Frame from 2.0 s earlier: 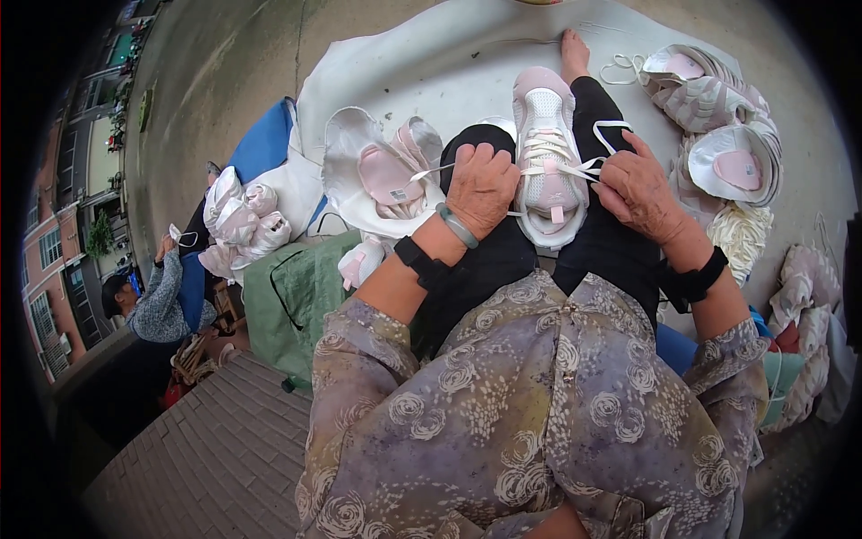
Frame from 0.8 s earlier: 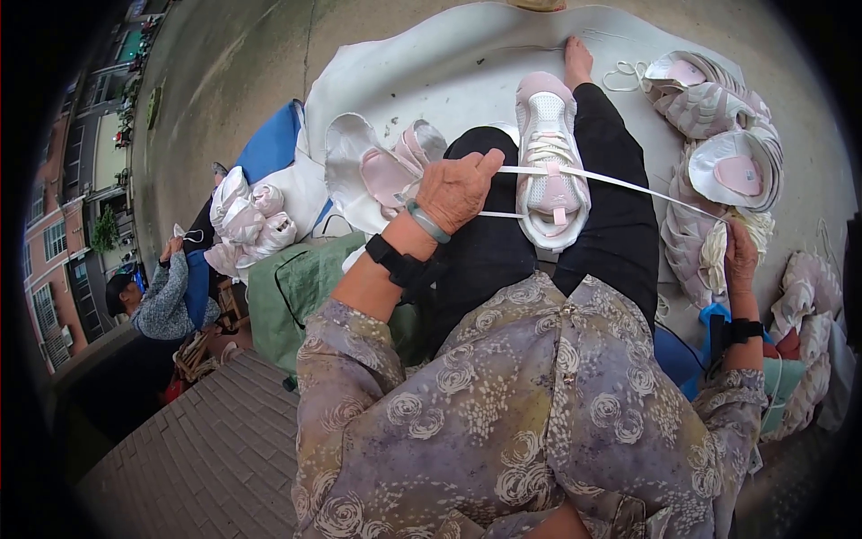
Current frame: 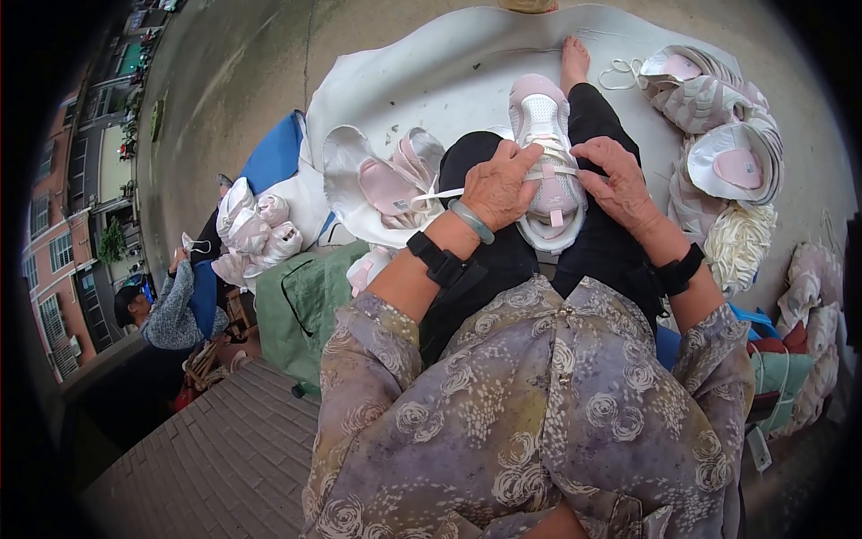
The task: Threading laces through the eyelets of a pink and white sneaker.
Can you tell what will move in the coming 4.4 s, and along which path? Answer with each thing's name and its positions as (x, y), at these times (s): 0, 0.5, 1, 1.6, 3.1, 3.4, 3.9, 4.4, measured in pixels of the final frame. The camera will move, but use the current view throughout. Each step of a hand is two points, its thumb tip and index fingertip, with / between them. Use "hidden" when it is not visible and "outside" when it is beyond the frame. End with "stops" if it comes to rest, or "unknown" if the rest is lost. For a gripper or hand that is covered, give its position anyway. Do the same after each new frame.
left hand: (531, 187)/(540, 154) (527, 188)/(547, 166) (528, 187)/(550, 159) (525, 193)/(511, 188) (331, 202)/(332, 190) (315, 202)/(313, 208) (513, 180)/(514, 198) (514, 163)/(516, 172)
right hand: (588, 175)/(580, 154) (581, 180)/(580, 168) (599, 173)/(608, 180) (586, 176)/(600, 183) (754, 218)/(753, 204) (764, 221)/(761, 218) (591, 176)/(584, 178) (593, 166)/(591, 164)

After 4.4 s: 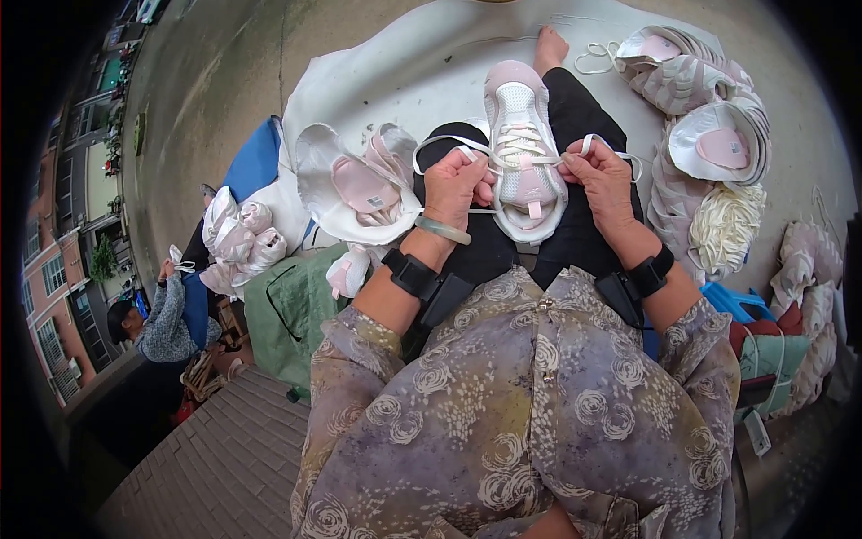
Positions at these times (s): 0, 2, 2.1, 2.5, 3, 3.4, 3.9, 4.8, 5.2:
white shoelace: (525, 158) (508, 156) (508, 154) (505, 148) (507, 149) (508, 151) (516, 164) (516, 172) (529, 155)
left hand: (485, 157)/(488, 166) (509, 190)/(491, 164) (508, 189)/(490, 165) (504, 187)/(491, 160) (500, 187)/(493, 177) (502, 183)/(499, 170) (493, 175)/(478, 156) (500, 195)/(483, 150) (531, 175)/(526, 171)
right hand: (568, 155)/(567, 152) (519, 185)/(522, 181) (515, 185)/(517, 182) (511, 176)/(510, 170) (506, 177)/(503, 167) (521, 182)/(522, 176) (667, 236)/(665, 226) (632, 224)/(631, 215) (543, 203)/(539, 169)

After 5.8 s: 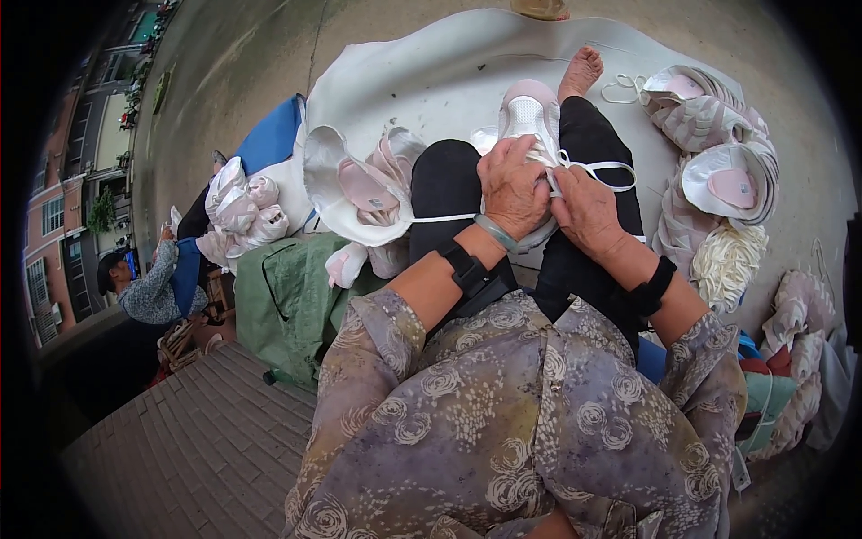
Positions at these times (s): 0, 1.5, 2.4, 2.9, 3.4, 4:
pink and white laced sneaker upper: (531, 159) (542, 175) (542, 175) (542, 175) (536, 168) (540, 167)
white shoelace: (552, 162) (565, 225) (565, 225) (565, 225) (533, 183) (537, 178)
left hand: (544, 185)/(543, 173) (648, 286)/(638, 265) (638, 268)/(619, 256) (547, 199)/(554, 189) (497, 203)/(505, 181) (499, 201)/(511, 177)
right hand: (556, 199)/(559, 176) (657, 96)/(653, 89) (542, 125)/(529, 105) (613, 152)/(598, 169) (568, 200)/(579, 178) (577, 162)/(577, 163)

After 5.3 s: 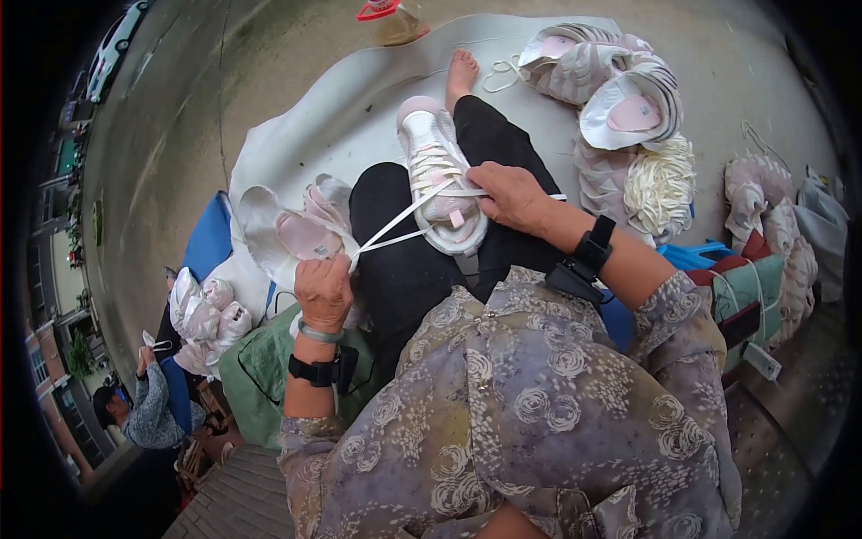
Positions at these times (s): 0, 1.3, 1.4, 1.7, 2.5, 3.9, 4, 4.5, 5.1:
white shoelace: (442, 185) (437, 187) (437, 186) (436, 178) (402, 197) (410, 197) (417, 193) (441, 173) (439, 171)
left hand: (341, 265)/(345, 262) (407, 228)/(410, 237) (412, 223)/(414, 231) (402, 170)/(408, 175) (451, 446)/(462, 434) (279, 220)/(279, 223) (281, 199)/(282, 208) (380, 192)/(379, 200) (416, 199)/(417, 199)
right hand: (485, 200)/(475, 180) (520, 196)/(524, 204) (514, 195)/(518, 202) (486, 167)/(486, 171) (456, 279)/(462, 278) (656, 168)/(659, 166) (641, 142)/(642, 143) (512, 172)/(511, 177) (488, 173)/(487, 178)

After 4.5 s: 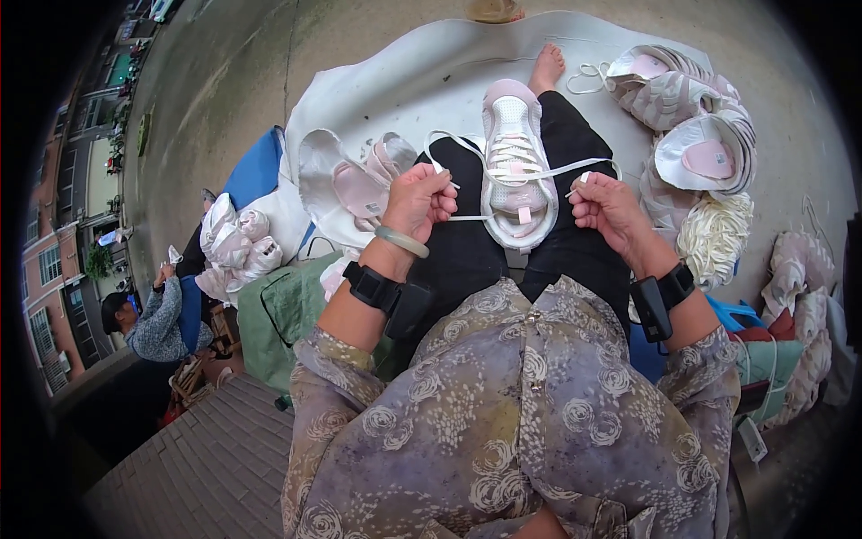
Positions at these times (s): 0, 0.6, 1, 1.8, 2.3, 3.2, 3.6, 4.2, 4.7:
pink and white laced sneaker upper: (516, 166) (516, 166) (516, 166) (510, 161) (512, 159) (505, 161) (511, 153) (498, 168) (498, 168)
white shoelace: (517, 172) (518, 175) (530, 173) (543, 165) (551, 159) (528, 165) (543, 155) (515, 176) (531, 176)
left hand: (445, 170)/(443, 177) (479, 186)/(480, 186) (481, 176)/(481, 178) (489, 178)/(483, 184) (496, 174)/(485, 182) (521, 190)/(520, 191) (542, 189)/(549, 191) (423, 212)/(425, 221) (329, 212)/(315, 216)
right hand: (580, 183)/(577, 189) (556, 178)/(554, 183) (552, 189)/(559, 187) (518, 208)/(510, 208) (507, 193)/(501, 191) (572, 195)/(579, 189) (557, 196)/(561, 184) (565, 175)/(559, 161) (627, 175)/(622, 173)

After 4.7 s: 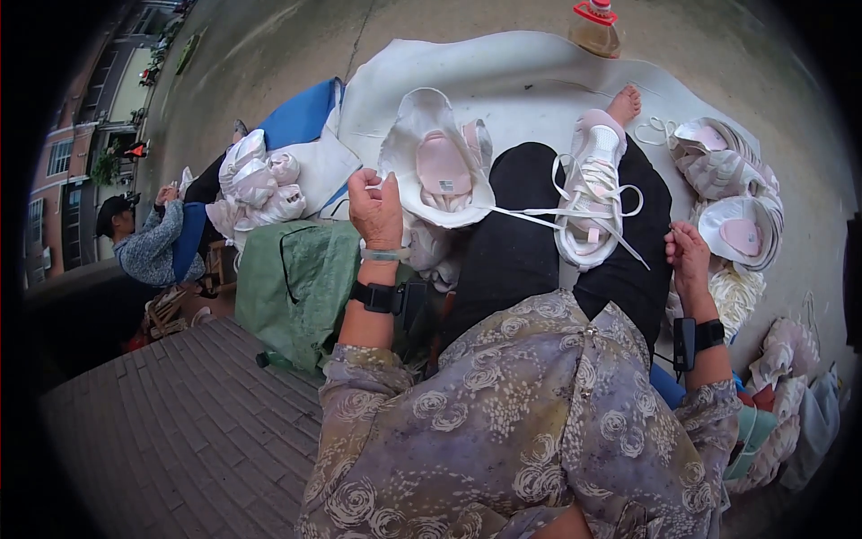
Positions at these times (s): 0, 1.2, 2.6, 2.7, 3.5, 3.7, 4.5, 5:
pink and white laced sneaker upper: (591, 189) (586, 188) (594, 187) (591, 185) (597, 170) (598, 189) (577, 198) (584, 205)
pink and white unlaced sneaker upper: (436, 162) (492, 168) (581, 196) (577, 196) (557, 203) (585, 206) (580, 201) (579, 201)
stack of nested sneaker uppers: (442, 202) (423, 202) (441, 185) (441, 185) (441, 185) (441, 185) (425, 194) (402, 199)
left hand: (398, 175)/(380, 175) (461, 236)/(457, 220) (546, 212)/(547, 197) (541, 177)/(538, 166) (574, 123)/(555, 124) (554, 117)/(540, 118) (468, 237)/(470, 227) (445, 220)/(431, 226)
right hand: (677, 227)/(672, 224) (618, 241)/(632, 215) (591, 252)/(624, 213) (591, 250)/(623, 213) (573, 272)/(588, 218) (608, 284)/(637, 234) (612, 264)/(637, 217) (610, 263)/(638, 218)

